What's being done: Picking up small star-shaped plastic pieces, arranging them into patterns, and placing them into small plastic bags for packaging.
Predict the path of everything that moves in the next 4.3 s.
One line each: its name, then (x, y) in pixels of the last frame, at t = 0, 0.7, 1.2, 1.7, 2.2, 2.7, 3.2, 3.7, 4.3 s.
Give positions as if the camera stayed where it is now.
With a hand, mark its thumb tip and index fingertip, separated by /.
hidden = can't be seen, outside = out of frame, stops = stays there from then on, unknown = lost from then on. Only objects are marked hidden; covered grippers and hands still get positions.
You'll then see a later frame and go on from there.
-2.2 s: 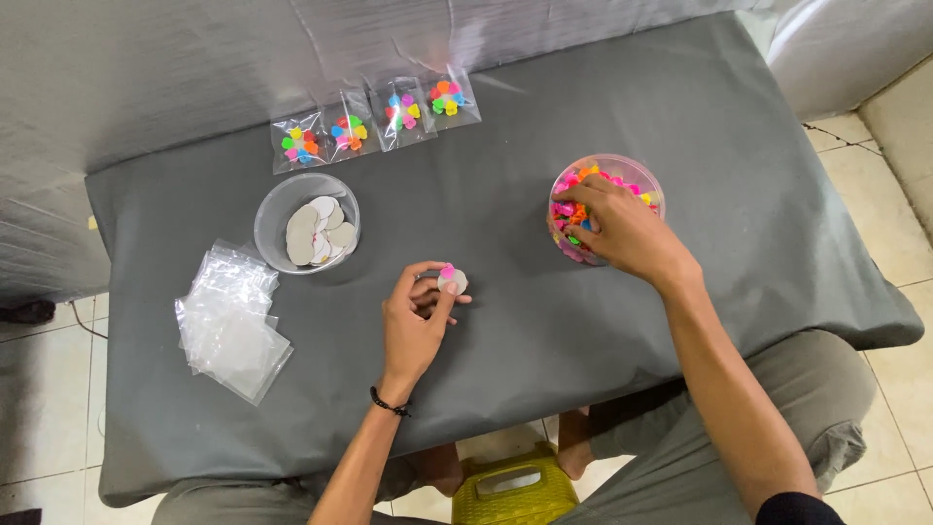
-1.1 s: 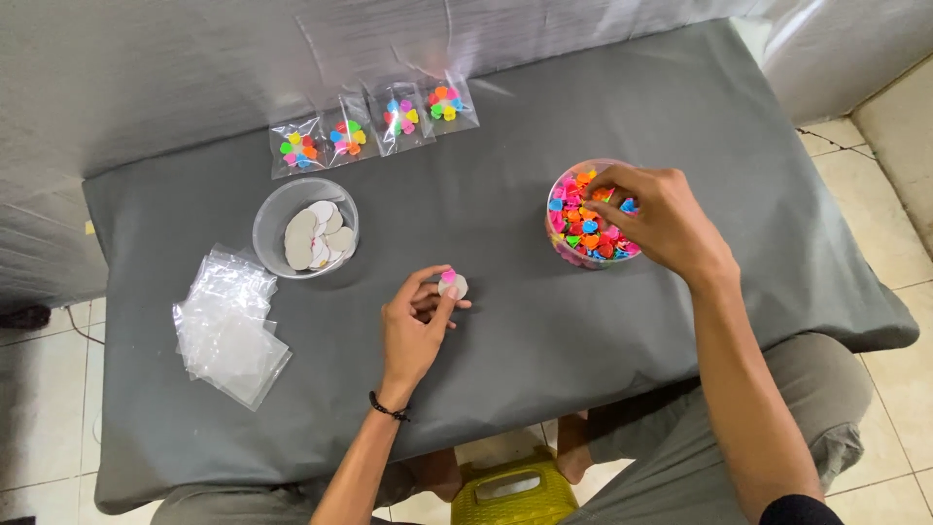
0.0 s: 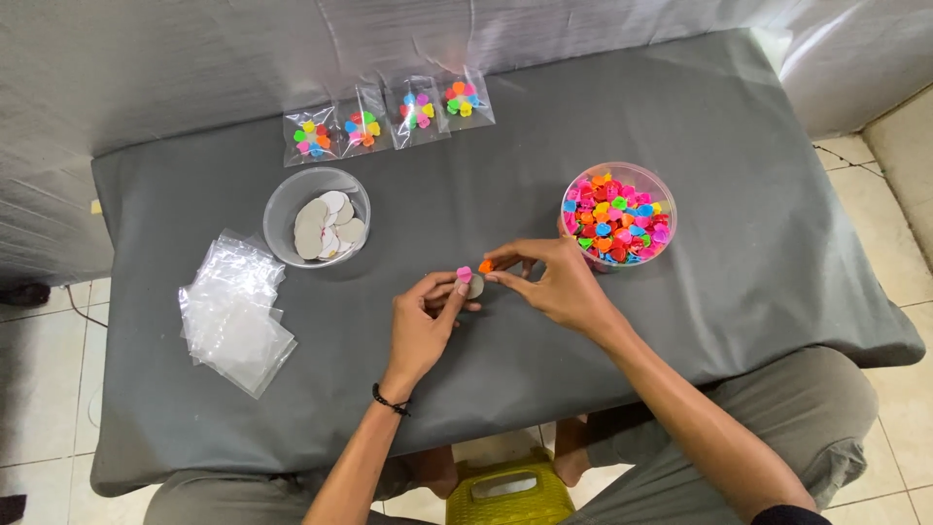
orange plastic clip: (485, 267) (488, 280) (484, 285) (483, 280) (473, 268) (466, 265) (461, 268) (470, 277) (470, 279)
green plastic clip: (620, 203) (620, 203) (620, 203) (620, 203) (620, 203) (620, 193) (502, 256) (489, 278) (485, 282)
left hand: (465, 284)/(472, 278) (470, 289)/(477, 284) (472, 291)/(478, 285) (471, 290)/(476, 282) (465, 287)/(456, 250) (466, 286)/(457, 258) (463, 285)/(457, 260) (476, 293)/(470, 269) (478, 295)/(468, 270)
right hand: (491, 278)/(481, 259) (497, 282)/(483, 275) (492, 290)/(480, 285) (498, 286)/(486, 262) (636, 213)/(624, 197) (624, 209)/(622, 191) (503, 267)/(499, 254) (497, 288)/(488, 282) (493, 301)/(481, 277)

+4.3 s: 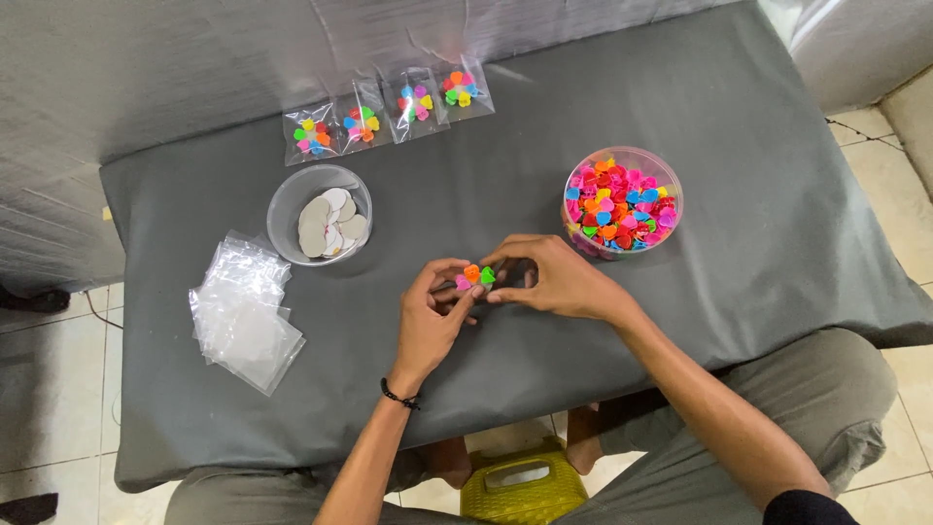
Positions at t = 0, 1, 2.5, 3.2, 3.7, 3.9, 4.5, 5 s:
orange plastic clip: (472, 273) (462, 271) (458, 274) (461, 277) (464, 279) (466, 280) (463, 281) (453, 282)
green plastic clip: (487, 276) (476, 266) (473, 267) (476, 269) (479, 273) (480, 272) (476, 273) (462, 270)
red plastic clip: hidden hidden (501, 253) (491, 271) (491, 277) (491, 280) (488, 281) (477, 274)
right hand: (495, 294)/(483, 271) (614, 212)/(604, 192) (508, 261)/(488, 251) (497, 277)/(486, 271) (499, 281)/(489, 274) (500, 285)/(488, 275) (496, 284)/(486, 272) (509, 256)/(500, 250)

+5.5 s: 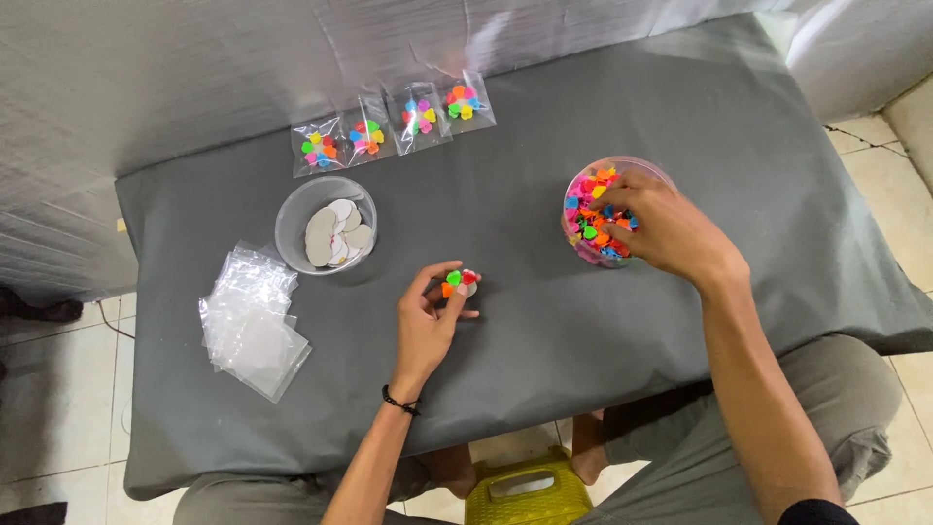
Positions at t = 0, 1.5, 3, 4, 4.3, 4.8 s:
right hand: (611, 230)/(601, 214) (620, 205)/(610, 184) (629, 180)/(611, 149) (609, 221)/(601, 185) (617, 214)/(603, 176) (620, 215)/(618, 198)

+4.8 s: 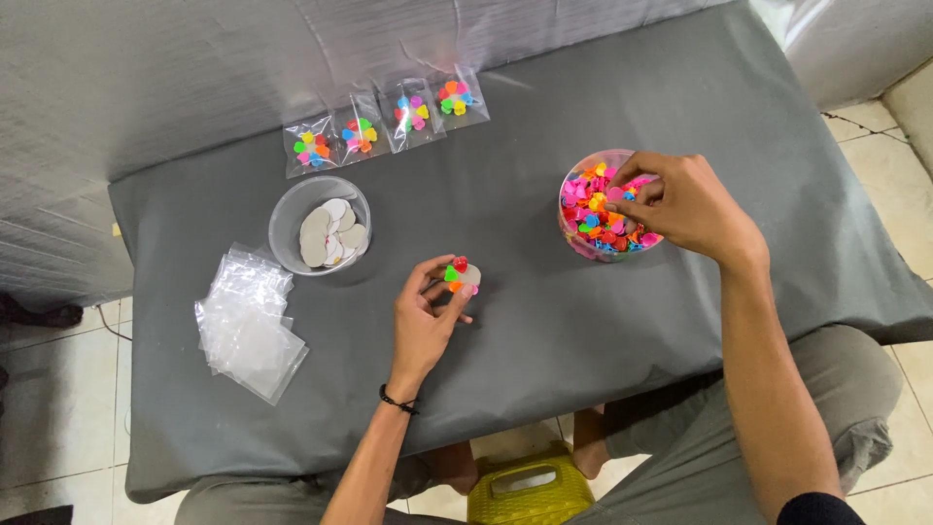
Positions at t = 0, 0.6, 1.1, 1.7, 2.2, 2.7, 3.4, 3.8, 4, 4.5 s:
yellow plastic clip: (615, 201) (610, 214) (614, 195) (518, 235) (495, 249) (480, 266) (480, 270) stops
right hand: (616, 208)/(614, 191) (620, 219)/(609, 199) (623, 206)/(609, 189) (523, 248)/(505, 233) (498, 255)/(490, 257) (483, 265)/(474, 272) (485, 265)/(475, 269) (484, 267)/(474, 267) (483, 266)/(472, 268) (477, 279)/(474, 280)

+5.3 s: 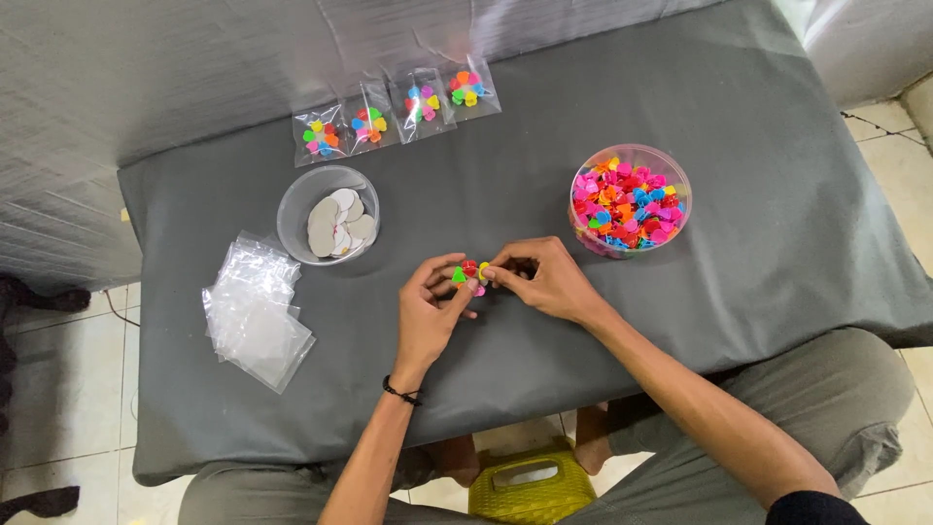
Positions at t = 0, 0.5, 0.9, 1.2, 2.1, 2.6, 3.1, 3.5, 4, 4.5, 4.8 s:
yellow plastic clip: (484, 270) (484, 272) (484, 270) (484, 270) (476, 265) (469, 254) (470, 255) stops
blue plastic clip: hidden hidden hidden hidden hidden hidden hidden hidden (621, 199) (625, 174) (524, 238)
left hand: (475, 281)/(465, 257) (478, 284)/(465, 254) (480, 285)/(473, 261) (480, 286)/(475, 265) (471, 277)/(463, 256) (467, 275)/(443, 240) (466, 275)/(449, 243) (470, 277)/(451, 245) (475, 280)/(451, 243) (472, 278)/(458, 249) (469, 275)/(456, 251)
right hand: (487, 273)/(485, 277) (486, 276)/(485, 277) (486, 274)/(483, 275) (488, 274)/(483, 276) (497, 251)/(491, 241) (599, 203)/(587, 187) (622, 224)/(610, 215) (624, 221)/(613, 208) (625, 206)/(617, 194) (627, 192)/(627, 175) (526, 247)/(520, 227)

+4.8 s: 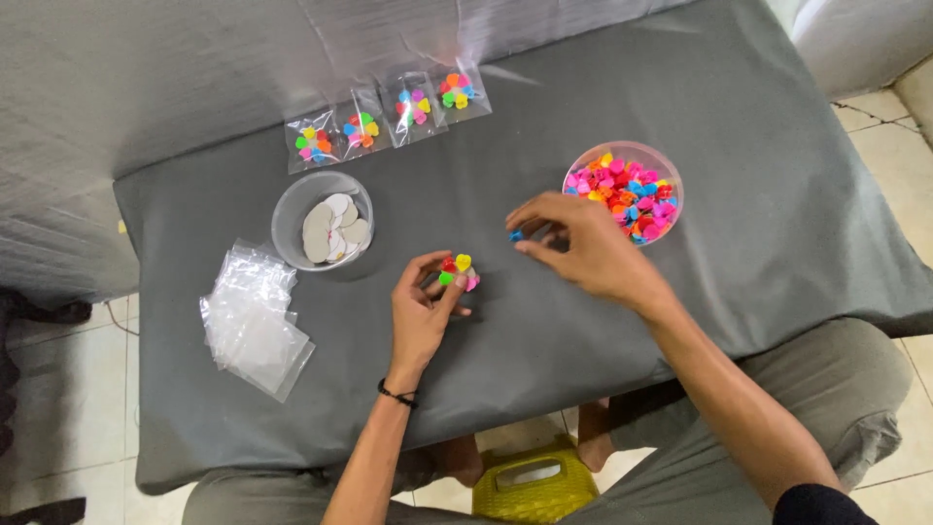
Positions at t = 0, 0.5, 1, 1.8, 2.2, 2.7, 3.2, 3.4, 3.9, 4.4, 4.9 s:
round cardboard disc with pink clip: (459, 274) (464, 277) (464, 275) (467, 277) (474, 278) (477, 260) (477, 263) (477, 264) (476, 263) (477, 265) (499, 230)
orange plastic clip: hidden hidden hidden hidden (468, 287) (466, 268) (466, 269) (464, 269) (463, 267) (464, 266) (485, 229)
green plastic clip: (445, 277) (450, 279) (450, 279) (455, 282) (459, 278) (465, 253) (467, 256) (467, 256) (466, 254) (468, 253) (494, 218)
red plastic clip: (449, 264) (454, 267) (454, 266) (458, 268) (466, 268) (477, 245) (480, 250) (480, 251) (480, 249) (483, 253) (511, 218)
yellow plastic clip: (464, 262) (468, 264) (468, 264) (472, 264) (481, 266) (489, 251) (490, 257) (489, 258) (489, 256) (490, 260) (514, 231)
blue plastic clip: (516, 236) (483, 271) (486, 268) (480, 272) (483, 270) (488, 267) (486, 273) (486, 273) (486, 273) (484, 276) (502, 244)
left hand: (464, 275)/(451, 251) (469, 280)/(453, 253) (469, 280)/(451, 252) (474, 283)/(456, 254) (486, 293)/(469, 256) (471, 279)/(464, 246) (466, 282)/(468, 247) (463, 280)/(467, 248) (465, 279)/(459, 242) (463, 274)/(466, 248) (408, 269)/(393, 234)
right hand: (518, 246)/(512, 225) (491, 279)/(482, 260) (493, 277)/(485, 262) (487, 280)/(479, 263) (483, 277)/(476, 257) (487, 259)/(479, 241) (487, 266)/(484, 255) (487, 266)/(482, 256) (488, 263)/(475, 238) (486, 265)/(477, 241) (509, 237)/(502, 208)

